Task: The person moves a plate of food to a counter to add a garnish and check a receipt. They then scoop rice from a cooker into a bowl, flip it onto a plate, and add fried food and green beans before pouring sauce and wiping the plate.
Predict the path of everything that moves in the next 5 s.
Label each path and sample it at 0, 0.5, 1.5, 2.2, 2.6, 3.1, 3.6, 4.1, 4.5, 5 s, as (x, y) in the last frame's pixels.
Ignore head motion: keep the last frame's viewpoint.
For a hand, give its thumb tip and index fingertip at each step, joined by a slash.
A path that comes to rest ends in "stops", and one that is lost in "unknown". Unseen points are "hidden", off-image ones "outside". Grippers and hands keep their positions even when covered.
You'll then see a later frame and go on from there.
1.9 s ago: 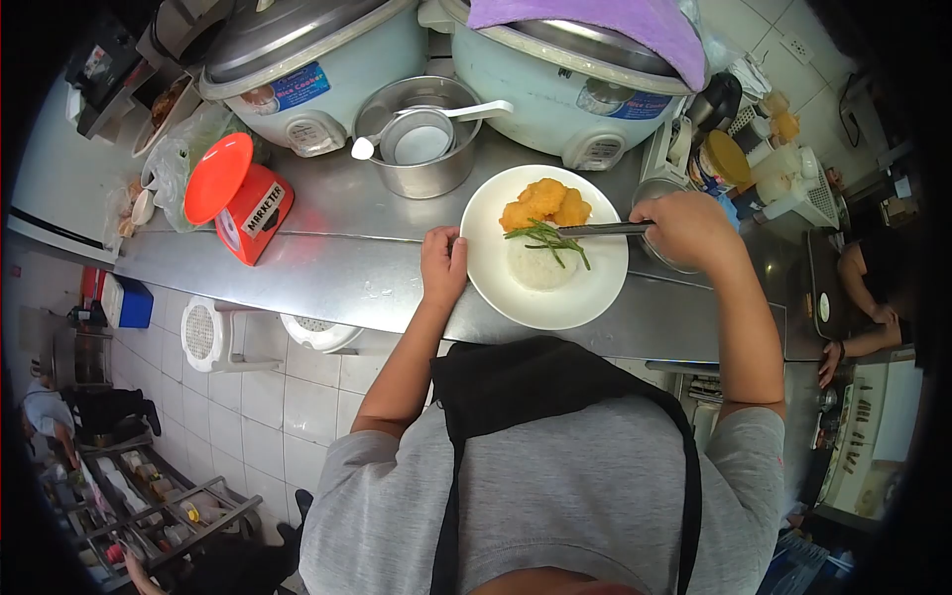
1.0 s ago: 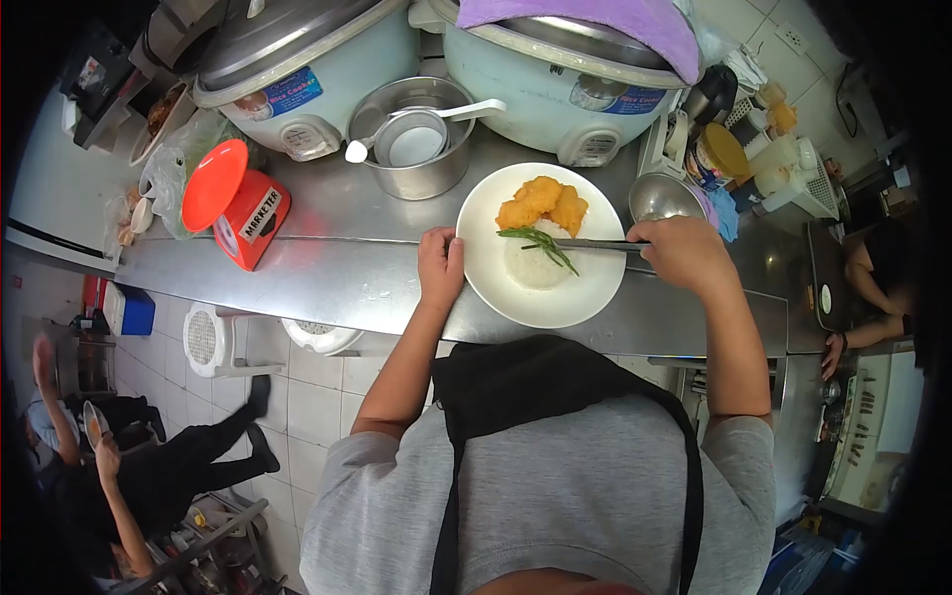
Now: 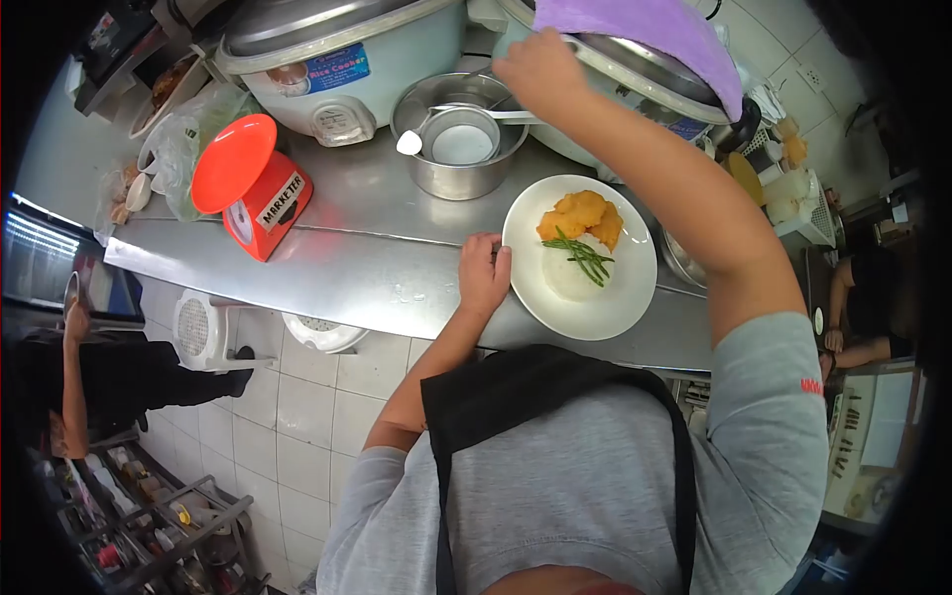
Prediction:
metal tongs: (479, 74) (512, 104) stops
squeeze bottle of dark sauce: hidden hidden (783, 207) (694, 258) (669, 236) (653, 228) (773, 220) stops
blue cloth: (738, 235) (738, 235) (738, 235) (738, 235) (738, 235) (738, 235) (738, 235) (738, 235) (739, 236) (766, 247)
left hand: (506, 250)/(500, 241) (506, 249)/(503, 241) (550, 436)/(549, 436) (516, 413)/(512, 410) (495, 423)/(495, 416) (491, 409)/(481, 418) (474, 413)/(468, 422) (498, 398)/(482, 398) (460, 359)/(454, 353) (471, 304)/(460, 294)
right hand: (522, 80)/(517, 77) (547, 149)/(542, 122) (773, 203)/(784, 199) (689, 269)/(683, 234) (664, 252)/(647, 220) (668, 252)/(662, 204) (776, 233)/(782, 195) (775, 219)/(790, 217) (733, 256)/(738, 248) (782, 241)/(778, 238)

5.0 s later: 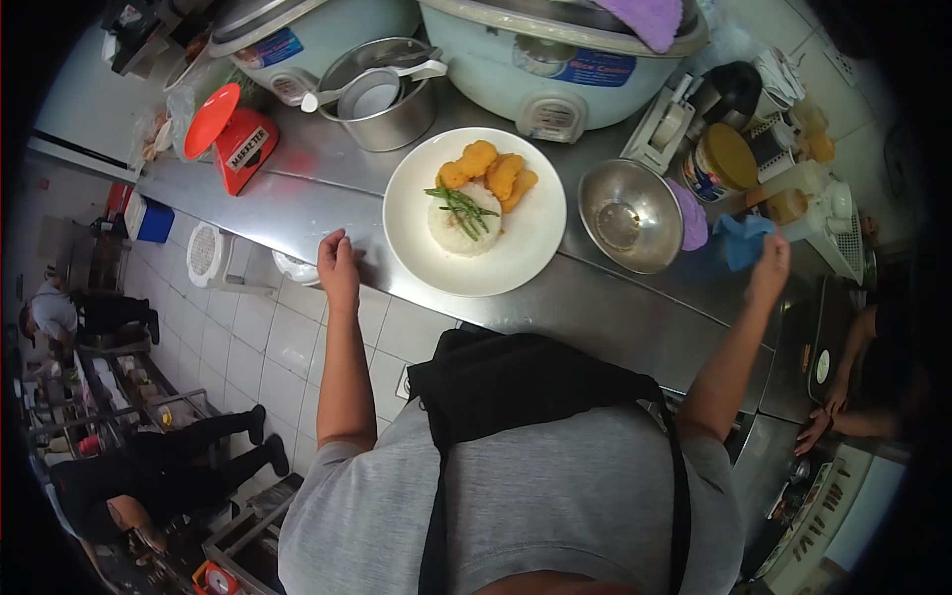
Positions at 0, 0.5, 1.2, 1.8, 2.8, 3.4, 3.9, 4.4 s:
white plate of rice and fried food: (474, 211) (476, 212) (477, 212) (478, 212) (472, 223) (437, 234) (438, 231) (450, 239)
bunch of green beans: (463, 208) (463, 206) (462, 206) (464, 207) (461, 223) (416, 226) (419, 215) (435, 219)
blue cloth: (742, 239) (534, 262) (571, 230) (524, 237) (568, 269) (562, 262) (516, 171) (450, 152)
left hand: (346, 239)/(345, 231) (393, 187)/(395, 176) (390, 188)/(394, 178) (391, 189)/(396, 179) (416, 265)/(428, 271) (349, 185)/(356, 181) (357, 197)/(366, 192) (384, 174)/(390, 176)
right hand: (767, 236)/(763, 232) (535, 221)/(538, 214) (523, 223)/(515, 218) (536, 235)/(520, 232) (553, 294)/(561, 262) (561, 265)/(566, 253) (499, 143)/(498, 131) (427, 176)/(418, 176)

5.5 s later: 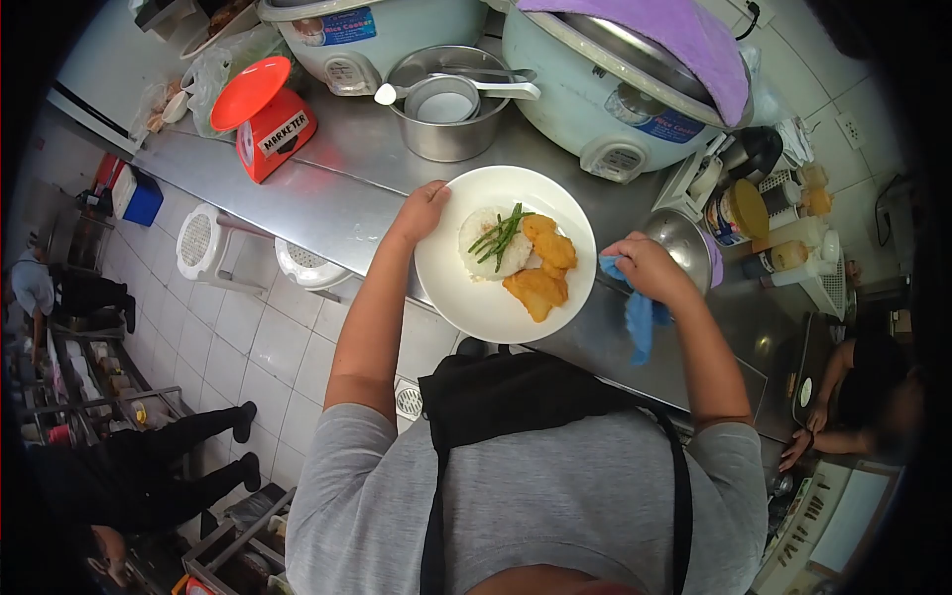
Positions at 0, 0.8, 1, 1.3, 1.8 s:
white plate of rice and fried food: (506, 254) (512, 246) (513, 244) (567, 267) (790, 369)
bunch of green beans: (500, 237) (502, 235) (495, 237) (545, 258) (793, 361)
left hand: (447, 189)/(454, 192) (445, 216)/(422, 224) (441, 216)/(425, 222) (466, 207)/(461, 238) (758, 323)/(738, 342)
right hand: (619, 266)/(605, 262) (560, 320)/(555, 324) (545, 304)/(533, 307) (605, 342)/(586, 346) (782, 427)/(774, 414)

